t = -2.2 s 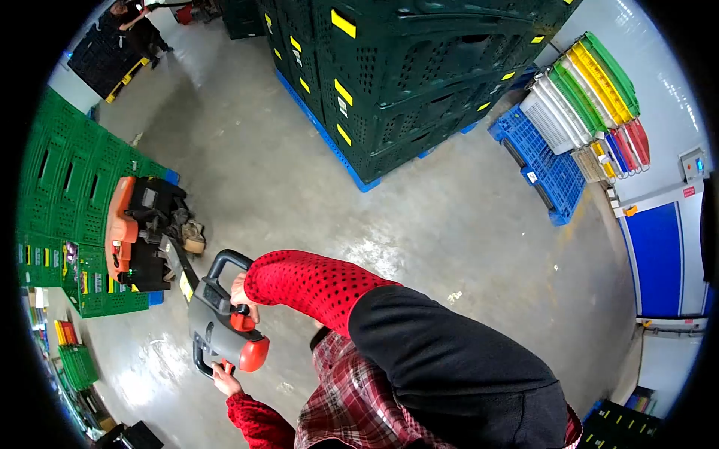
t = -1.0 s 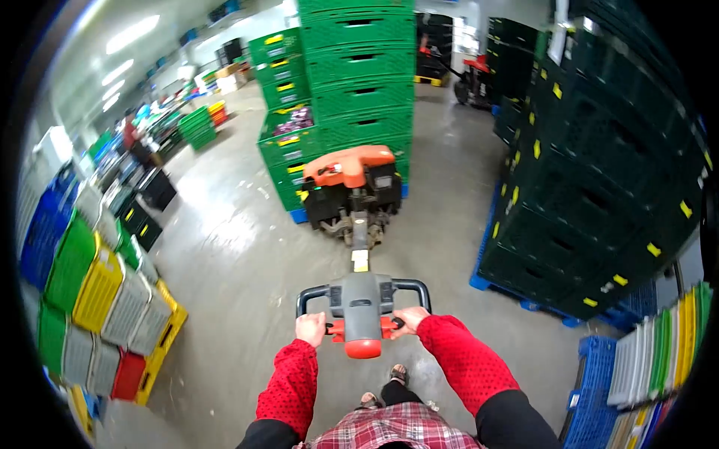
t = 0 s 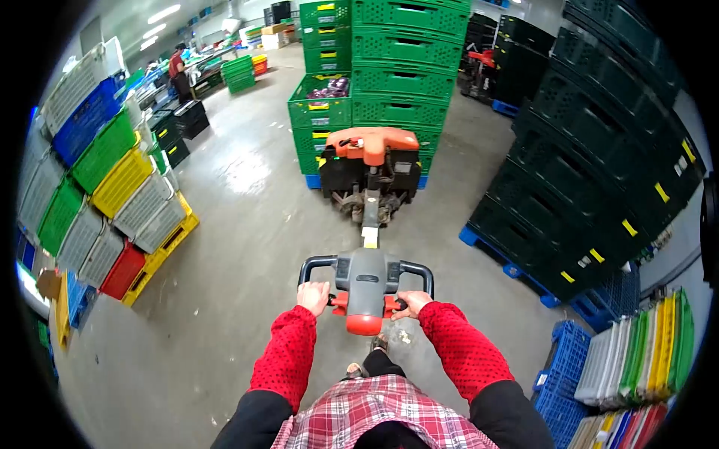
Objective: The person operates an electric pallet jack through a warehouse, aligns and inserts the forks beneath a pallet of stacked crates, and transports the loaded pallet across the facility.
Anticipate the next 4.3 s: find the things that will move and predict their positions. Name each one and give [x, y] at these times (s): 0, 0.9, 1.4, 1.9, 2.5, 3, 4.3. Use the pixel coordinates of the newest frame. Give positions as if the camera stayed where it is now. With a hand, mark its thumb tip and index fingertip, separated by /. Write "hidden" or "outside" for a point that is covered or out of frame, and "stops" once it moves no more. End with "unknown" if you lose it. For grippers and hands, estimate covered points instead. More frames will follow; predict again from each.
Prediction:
orange and black electric pallet jack: [372, 172] [405, 174] [437, 178] [455, 185] [459, 190] [424, 166] [384, 278]
blue pallet of stacked green crates: [380, 79] [415, 85] [451, 92] [471, 92] [479, 105] [447, 80] [449, 71]
left hand: [325, 289]/[323, 291] [346, 292]/[342, 297] [360, 285]/[356, 296] [378, 289]/[371, 298] [378, 292]/[371, 298] [352, 321]/[349, 323] outside
right hand: [391, 320]/[400, 301] [415, 319]/[421, 299] [426, 317]/[429, 298] [441, 319]/[445, 302] [445, 320]/[446, 303] [438, 356]/[444, 332] outside

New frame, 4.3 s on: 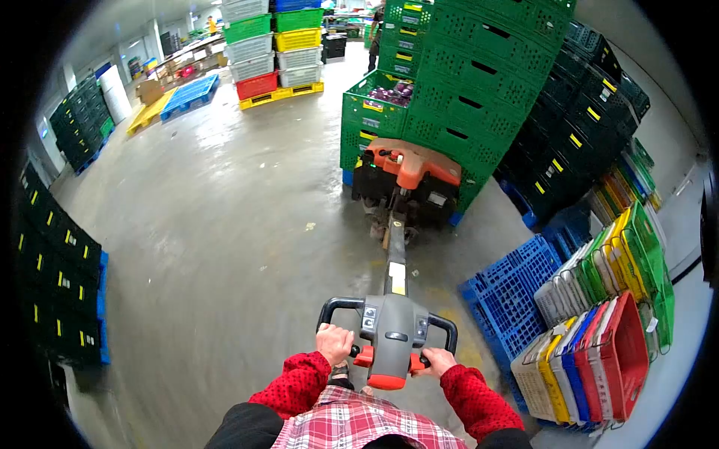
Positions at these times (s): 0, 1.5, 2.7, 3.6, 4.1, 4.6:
orange and black electric pallet jack: [406, 191] [335, 298] [285, 352] [369, 352] [372, 370] [334, 364]
blue pallet of stacked green crates: [455, 95] [409, 137] [310, 161] [479, 153] [501, 167] [442, 178]
left hand: [352, 334]/[346, 341] [295, 444]/[288, 445] outside outside outside outside
right hand: [414, 375]/[427, 359] outside outside outside outside outside

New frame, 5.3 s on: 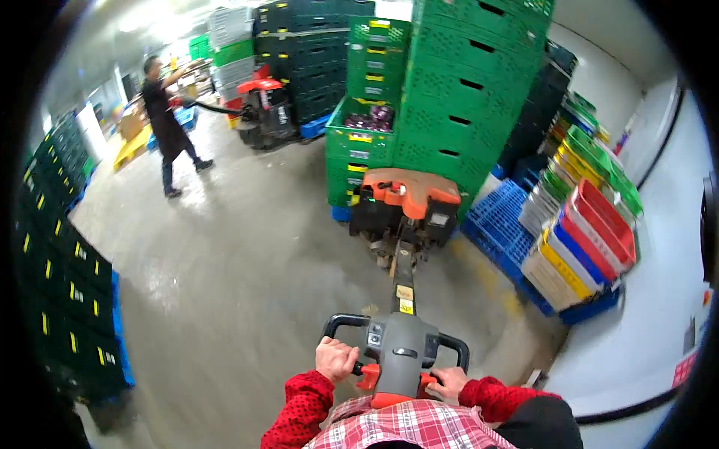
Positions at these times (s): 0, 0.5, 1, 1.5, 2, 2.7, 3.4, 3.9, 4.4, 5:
orange and black electric pallet jack: [407, 214] [434, 213] [405, 212] [450, 198] [450, 188] [506, 203] [499, 176] [491, 165] [471, 148] [446, 124]
blue pallet of stacked green crates: [440, 107] [461, 109] [436, 93] [474, 97] [465, 99] [521, 105] [509, 91] [499, 86] [477, 82] [446, 69]
left hand: [357, 351]/[348, 359] [364, 346]/[357, 353] [340, 333]/[333, 340] [362, 317]/[353, 327] [367, 309]/[358, 317] [402, 328]/[398, 322] [409, 275]/[409, 270] [404, 243]/[404, 235] [405, 232]/[403, 233] [403, 195]/[400, 201]
right hand: [425, 388]/[434, 378] [432, 383]/[438, 376] [406, 375]/[412, 369] [431, 359]/[436, 355] [432, 348]/[440, 347] [494, 338]/[492, 339] [501, 276]/[498, 284] [500, 244]/[496, 252] [472, 239]/[472, 247] [456, 205]/[460, 212]

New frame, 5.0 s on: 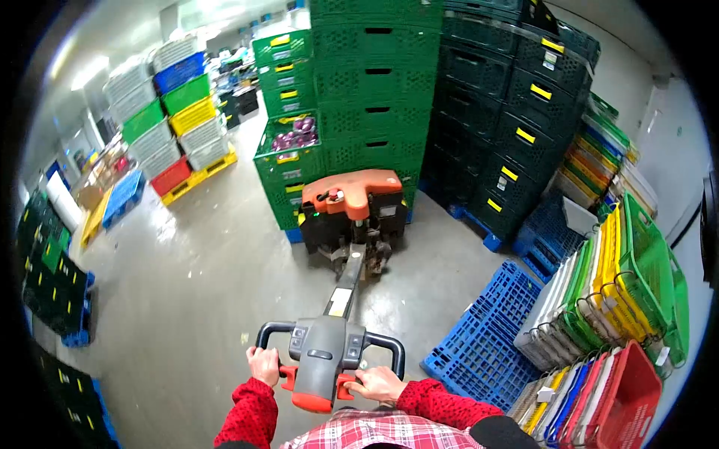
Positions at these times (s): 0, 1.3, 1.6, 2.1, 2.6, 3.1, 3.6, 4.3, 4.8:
orange and black electric pallet jack: [355, 216] [219, 212] [195, 217] [210, 198] [209, 186] [223, 180] [249, 159] [264, 160] [270, 163]
blue pallet of stacked green crates: [351, 107] [209, 113] [185, 123] [204, 103] [207, 98] [222, 98] [252, 80] [265, 79] [272, 82]
left hand: [275, 354]/[275, 360] [207, 310]/[209, 319] [192, 304]/[191, 311] [205, 286]/[200, 294] [204, 267]/[200, 275] [219, 260]/[215, 267] [260, 229]/[256, 235] [279, 226]/[274, 234] [282, 226]/[275, 238]
right hand: [347, 385]/[364, 381] [261, 338]/[271, 339] [251, 327]/[254, 328] [258, 303]/[268, 308] [261, 280]/[268, 282] [276, 265]/[294, 270] [338, 227]/[344, 227] [355, 222]/[365, 229] [356, 225]/[362, 230]

